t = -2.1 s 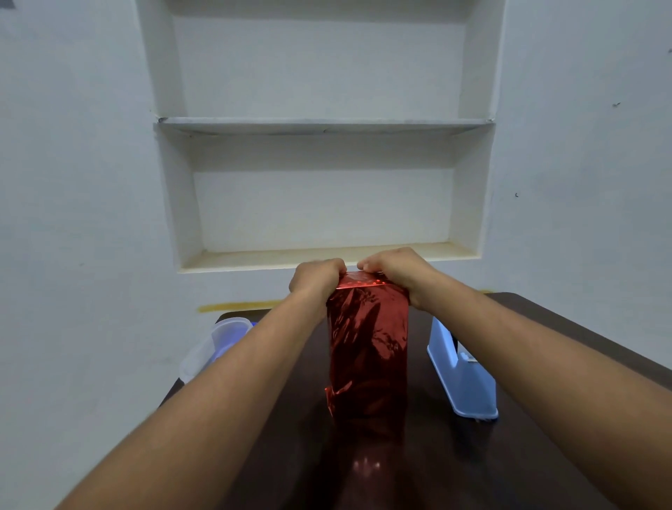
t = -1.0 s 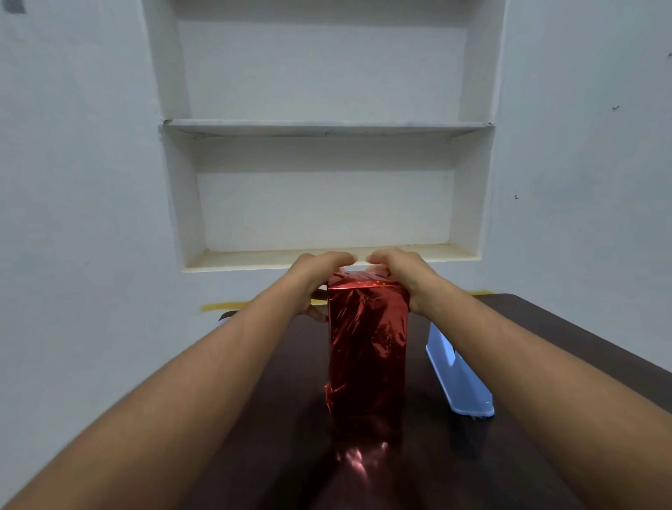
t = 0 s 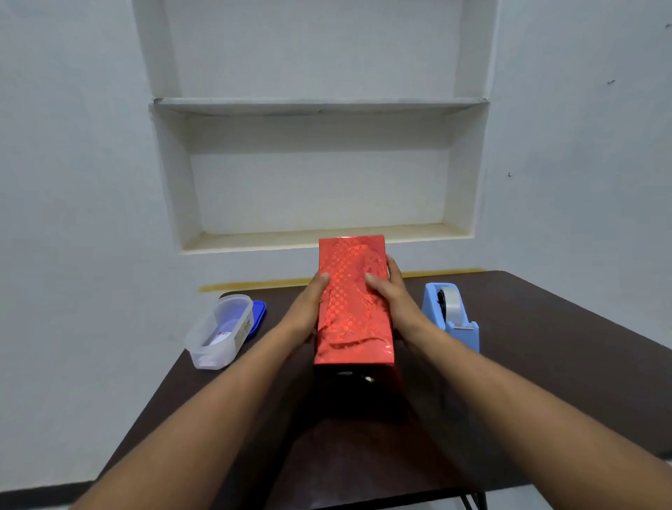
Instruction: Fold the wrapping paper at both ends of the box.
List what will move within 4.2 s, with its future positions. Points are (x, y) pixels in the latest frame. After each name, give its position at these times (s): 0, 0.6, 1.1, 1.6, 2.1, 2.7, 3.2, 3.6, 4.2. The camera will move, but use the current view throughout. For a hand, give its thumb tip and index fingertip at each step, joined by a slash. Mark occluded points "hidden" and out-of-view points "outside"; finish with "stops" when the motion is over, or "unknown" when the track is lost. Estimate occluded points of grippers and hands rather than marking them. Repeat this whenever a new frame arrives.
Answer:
left hand: (332, 272)/(342, 282) (308, 274)/(313, 312) (365, 220)/(352, 221) (403, 209)/(369, 214) (389, 231)/(368, 224) (333, 245)/(341, 234) (311, 214)/(318, 215) (312, 214)/(316, 217) (332, 240)/(333, 245)
right hand: (359, 275)/(372, 259) (375, 271)/(365, 307) (352, 287)/(368, 247) (352, 284)/(369, 241) (353, 285)/(365, 243) (359, 286)/(367, 249) (356, 289)/(364, 252) (354, 288)/(362, 251) (364, 241)/(359, 232)

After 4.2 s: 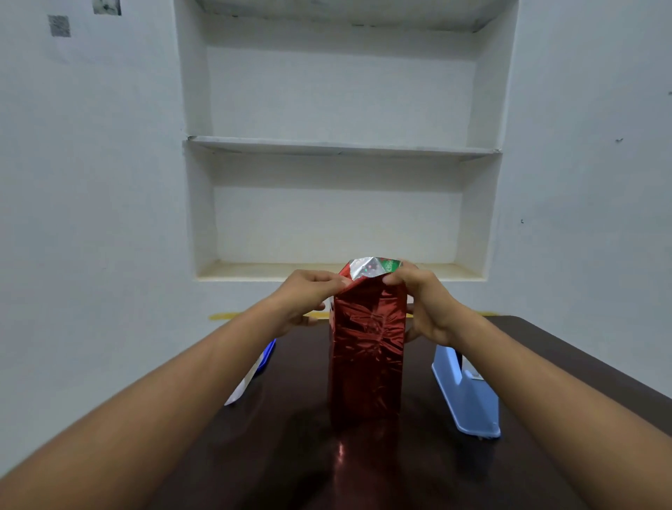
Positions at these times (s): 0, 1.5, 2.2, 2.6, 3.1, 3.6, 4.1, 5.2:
piece of clear tape: hidden hidden hidden hidden (477, 379) (471, 362) (380, 262) (356, 282)
left hand: (353, 281)/(352, 285) (363, 296)/(358, 285) stops
right hand: (385, 284)/(378, 274) (423, 291)/(416, 292) (473, 354)/(470, 361) (480, 376)/(475, 371) (472, 394)/(485, 391) (483, 359)/(471, 360) (380, 259)/(380, 257) (359, 282)/(364, 280)

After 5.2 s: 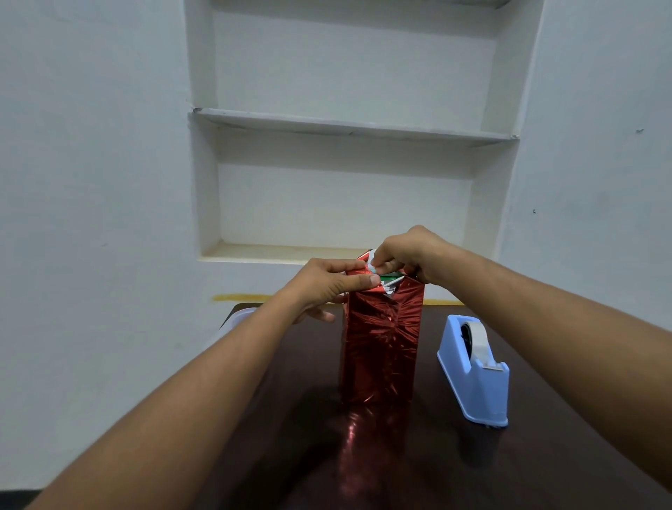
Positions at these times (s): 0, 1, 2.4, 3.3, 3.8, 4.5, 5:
left hand: (377, 278)/(369, 266) (377, 279)/(370, 265) (396, 305)/(392, 259) (415, 272)/(410, 271) (410, 271)/(405, 260) (407, 294)/(393, 273) (398, 305)/(390, 272)
right hand: (375, 266)/(380, 264) (374, 275)/(380, 255) (398, 266)/(388, 268) (403, 273)/(391, 275) (405, 288)/(393, 274) (404, 282)/(392, 272) (402, 280)/(394, 269)

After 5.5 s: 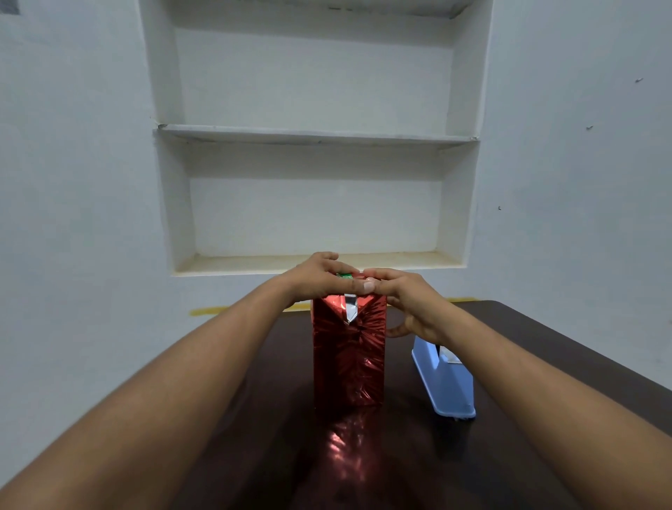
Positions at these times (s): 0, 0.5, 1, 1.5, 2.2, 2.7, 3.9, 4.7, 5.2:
piece of clear tape: hidden hidden hidden (455, 362) (449, 330) (411, 286) (346, 235) (335, 234) (338, 242)
left hand: (370, 287)/(364, 272) (367, 299)/(356, 280) (373, 297)/(361, 278) (372, 301)/(361, 279) (371, 300)/(362, 280) (372, 300)/(361, 278) (346, 233)/(343, 227) (332, 233)/(327, 232) (338, 235)/(331, 214)
right hand: (365, 287)/(360, 274) (433, 324)/(428, 332) (445, 353)/(455, 351) (452, 370)/(467, 371) (451, 324)/(445, 324) (414, 295)/(410, 291) (350, 241)/(338, 241) (344, 237)/(331, 239) (336, 251)/(336, 248)

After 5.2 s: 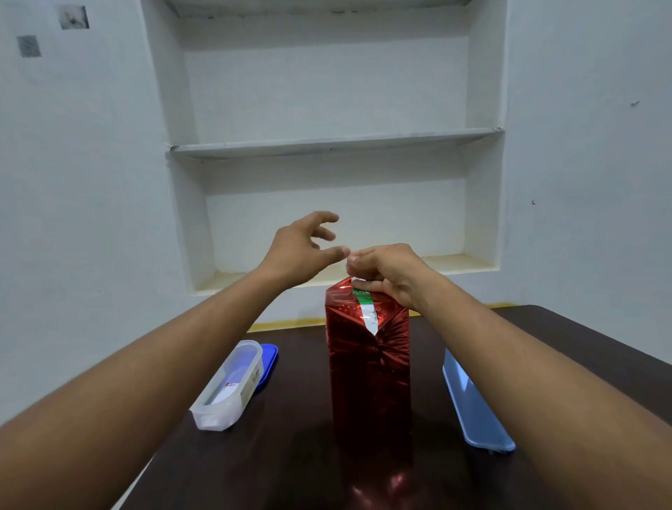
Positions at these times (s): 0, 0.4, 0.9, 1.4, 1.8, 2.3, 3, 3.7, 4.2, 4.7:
piece of clear tape: (349, 253) (368, 243) (383, 232) (373, 260) (372, 287) (366, 284) (367, 288) (368, 291) hidden hidden
left hand: (348, 246)/(340, 224) (382, 291)/(366, 271) (387, 305)/(373, 283) (384, 316)/(364, 292) (379, 317)/(365, 294) (380, 317)/(364, 293) (382, 319)/(364, 295) (379, 322)/(364, 302) stops
right hand: (347, 263)/(348, 260) (367, 250)/(367, 244) (381, 240)/(382, 233) (383, 266)/(384, 262) (379, 288)/(384, 281) (376, 281)/(376, 273) (374, 287)/(382, 276) (362, 290)/(391, 285) (371, 298)/(369, 282) (369, 296)/(363, 292)

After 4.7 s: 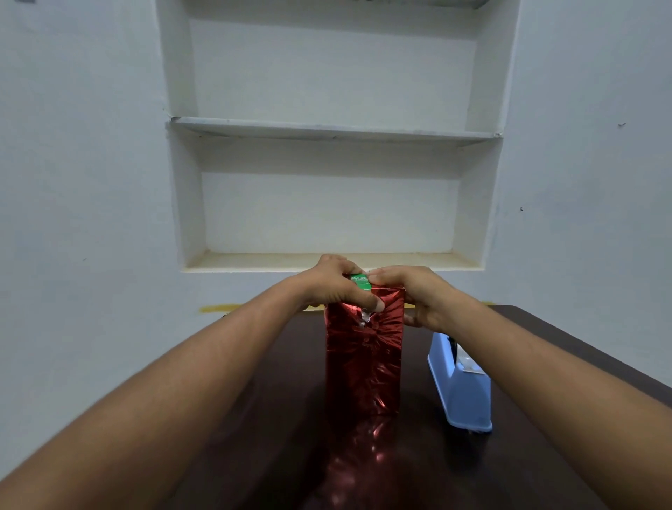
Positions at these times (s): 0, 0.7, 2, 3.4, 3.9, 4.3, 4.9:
left hand: (383, 311)/(366, 289) (376, 274)/(378, 268) (361, 268)/(332, 269) (345, 269)/(346, 267) (358, 284)/(354, 285) (362, 280)/(350, 284) (363, 280)/(352, 285)
right hand: (372, 283)/(366, 279) (388, 261)/(375, 281) (367, 288)/(361, 261) (369, 286)/(381, 254) (363, 284)/(377, 256) (434, 306)/(431, 305) (462, 357)/(468, 367)

